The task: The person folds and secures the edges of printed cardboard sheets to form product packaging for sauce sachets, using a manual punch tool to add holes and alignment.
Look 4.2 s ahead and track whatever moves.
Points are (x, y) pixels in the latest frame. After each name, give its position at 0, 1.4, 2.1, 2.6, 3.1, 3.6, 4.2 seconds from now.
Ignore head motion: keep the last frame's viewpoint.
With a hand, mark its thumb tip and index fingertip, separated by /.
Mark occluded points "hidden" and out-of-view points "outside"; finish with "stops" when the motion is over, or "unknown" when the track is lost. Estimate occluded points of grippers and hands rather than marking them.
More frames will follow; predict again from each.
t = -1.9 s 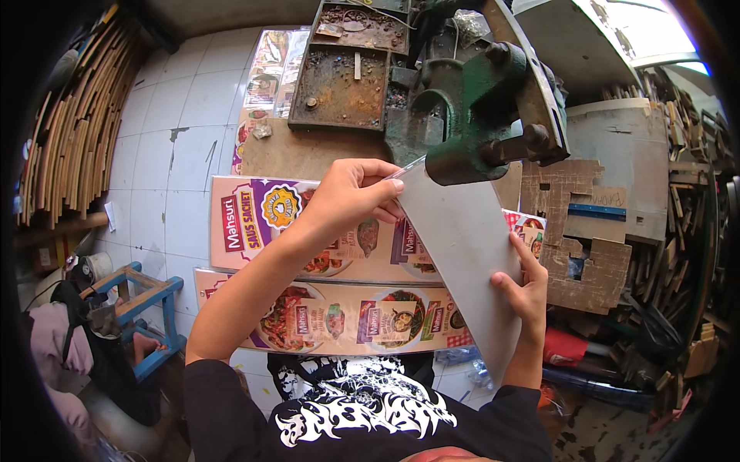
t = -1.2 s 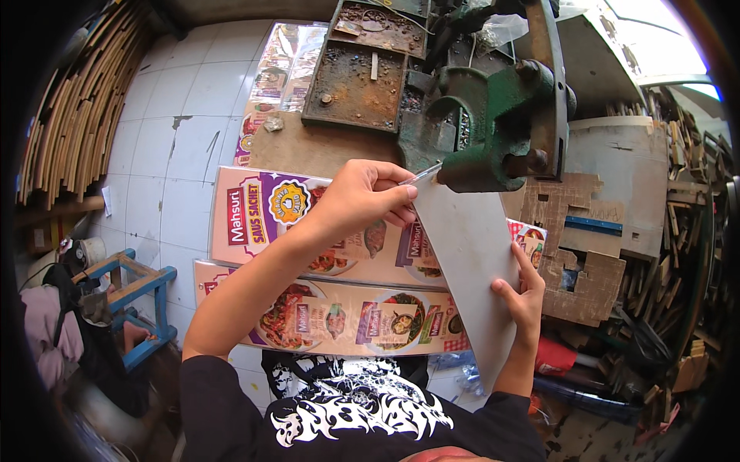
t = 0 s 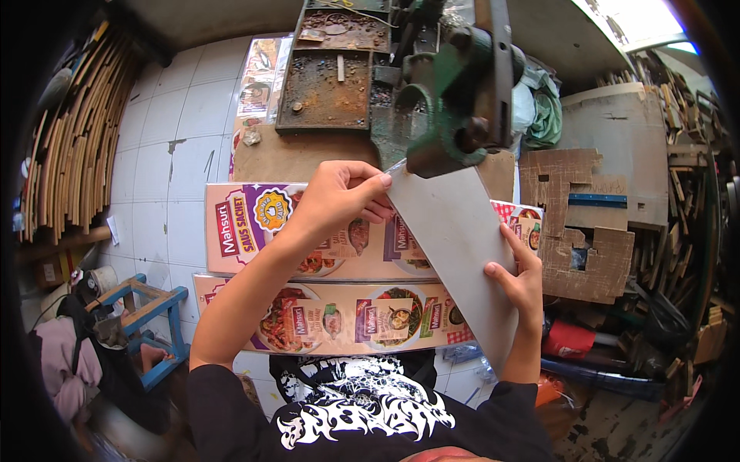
left hand: (386, 176)/(389, 186) (374, 167)/(381, 177) (379, 167)/(381, 175) stops

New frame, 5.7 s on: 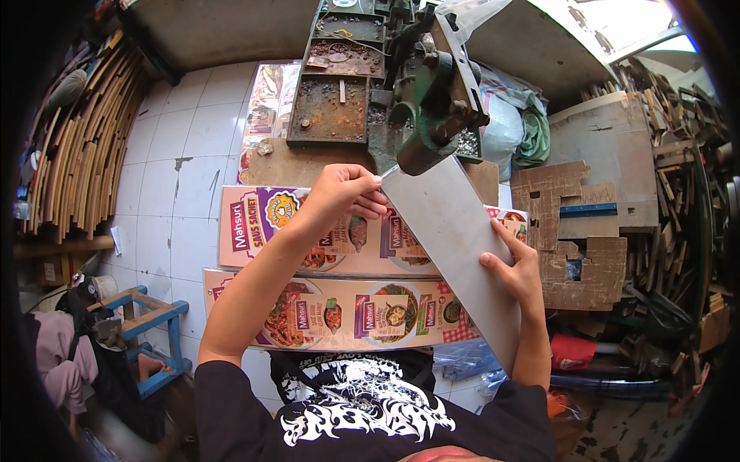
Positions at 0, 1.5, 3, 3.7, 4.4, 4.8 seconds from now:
printed Mahsuri sauce sachet card: (459, 244) (454, 258) (397, 320) (389, 327) (407, 317) (415, 304)
left hand: (379, 176)/(379, 186) (374, 199)/(375, 210) (344, 245)/(341, 228) (328, 254)/(334, 244) (323, 252)/(312, 216) (336, 240)/(317, 203)
right hand: (484, 257)/(495, 221) (482, 282)/(496, 244) (424, 335)/(429, 339) (418, 352)/(427, 354) (436, 328)/(430, 327) (446, 303)/(433, 303)

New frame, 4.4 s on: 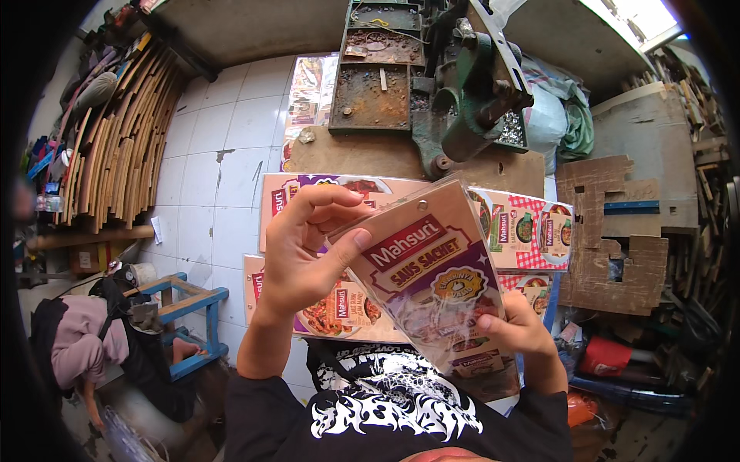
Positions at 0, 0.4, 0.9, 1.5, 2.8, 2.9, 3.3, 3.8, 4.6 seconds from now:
printed Mahsuri sauce sachet card: (449, 310) (457, 297) (450, 298) (441, 303) (388, 307) (390, 308) (407, 311) (405, 304) (405, 305)
left hand: (365, 238)/(354, 201) (378, 226)/(360, 188) (377, 222)/(350, 187) (345, 219)/(349, 196) (247, 314)/(235, 314) (250, 310)/(233, 305) (233, 323)/(235, 303) (227, 311)/(234, 293) (216, 320)/(242, 288)
right hand: (477, 322)/(471, 322) (489, 297)/(475, 297) (487, 292)/(471, 281) (471, 286)/(460, 288) (559, 268)/(564, 258) (577, 277)/(584, 266) (546, 306)/(551, 289) (561, 305)/(545, 293) (561, 325)/(538, 297)

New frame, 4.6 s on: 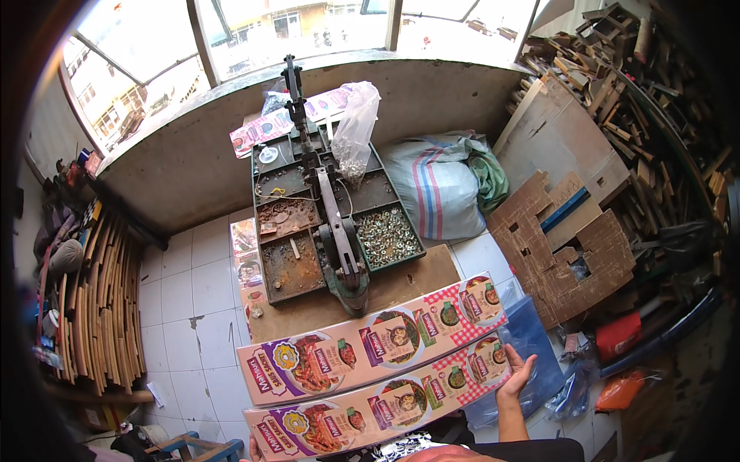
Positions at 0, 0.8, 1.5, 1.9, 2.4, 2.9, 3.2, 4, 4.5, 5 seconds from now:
left hand: (240, 461)/(253, 434) (242, 455)/(252, 437) (244, 452)/(253, 435) (244, 451)/(253, 436) (245, 450)/(256, 436) (222, 418)/(220, 405) (322, 436)/(326, 426) (325, 358)/(318, 357) stops
right hand: (537, 356)/(506, 347) (532, 351)/(507, 345) (531, 349)/(507, 342) (525, 349)/(509, 342) (519, 345)/(505, 341) (525, 316)/(523, 310) (475, 306)/(473, 298) (402, 229)/(393, 222) (393, 233)/(387, 226) (375, 234)/(378, 229)

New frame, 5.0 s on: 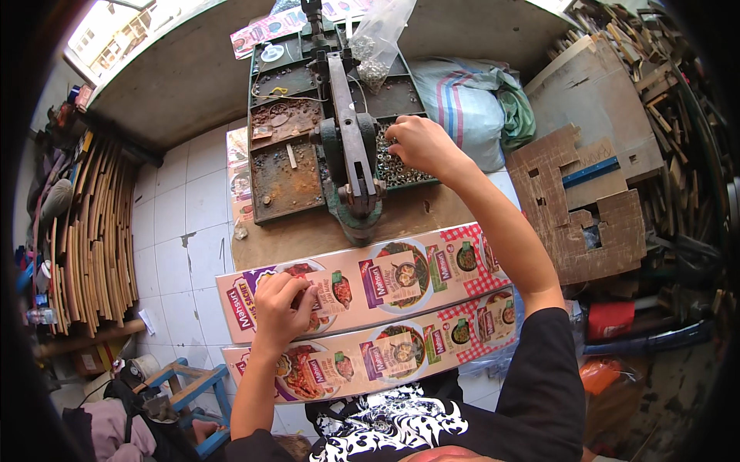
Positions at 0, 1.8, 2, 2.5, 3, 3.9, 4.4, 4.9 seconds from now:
right hand: (391, 148)/(396, 142) (370, 232)/(369, 219) (368, 233)/(369, 222) (383, 239)/(374, 228) (442, 229)/(440, 212) (520, 249)/(527, 237) (517, 248)/(524, 236) (521, 243)/(528, 232)

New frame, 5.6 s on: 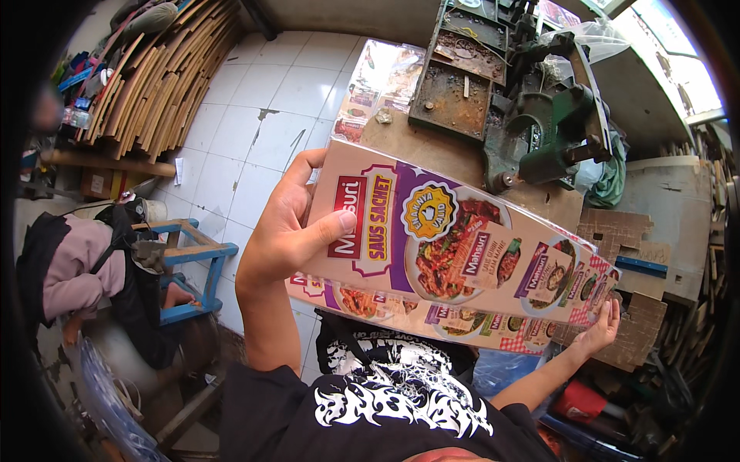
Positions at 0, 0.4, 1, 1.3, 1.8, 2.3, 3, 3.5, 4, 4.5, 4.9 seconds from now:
printed Mahsuri sauce sachet card: (503, 261) (507, 280) (508, 250) (504, 242) (469, 227) (483, 234) (525, 364) (517, 307) (527, 262) (521, 248) (520, 250)
left hand: (353, 209)/(346, 162) (364, 213)/(367, 164) (362, 165)/(379, 154) (362, 160)/(371, 141) (295, 134)/(303, 121) (296, 140)/(303, 128) (479, 322)/(478, 313) (456, 240)/(470, 229) (471, 215)/(477, 196) stops
right hand: (609, 305)/(614, 300) (619, 332)/(622, 329) (608, 326)/(608, 316) (602, 329)/(608, 315) (582, 320)/(585, 309) (589, 328)/(592, 319) (539, 352)/(538, 321) (539, 322)/(547, 294) (548, 281)/(558, 254) stops

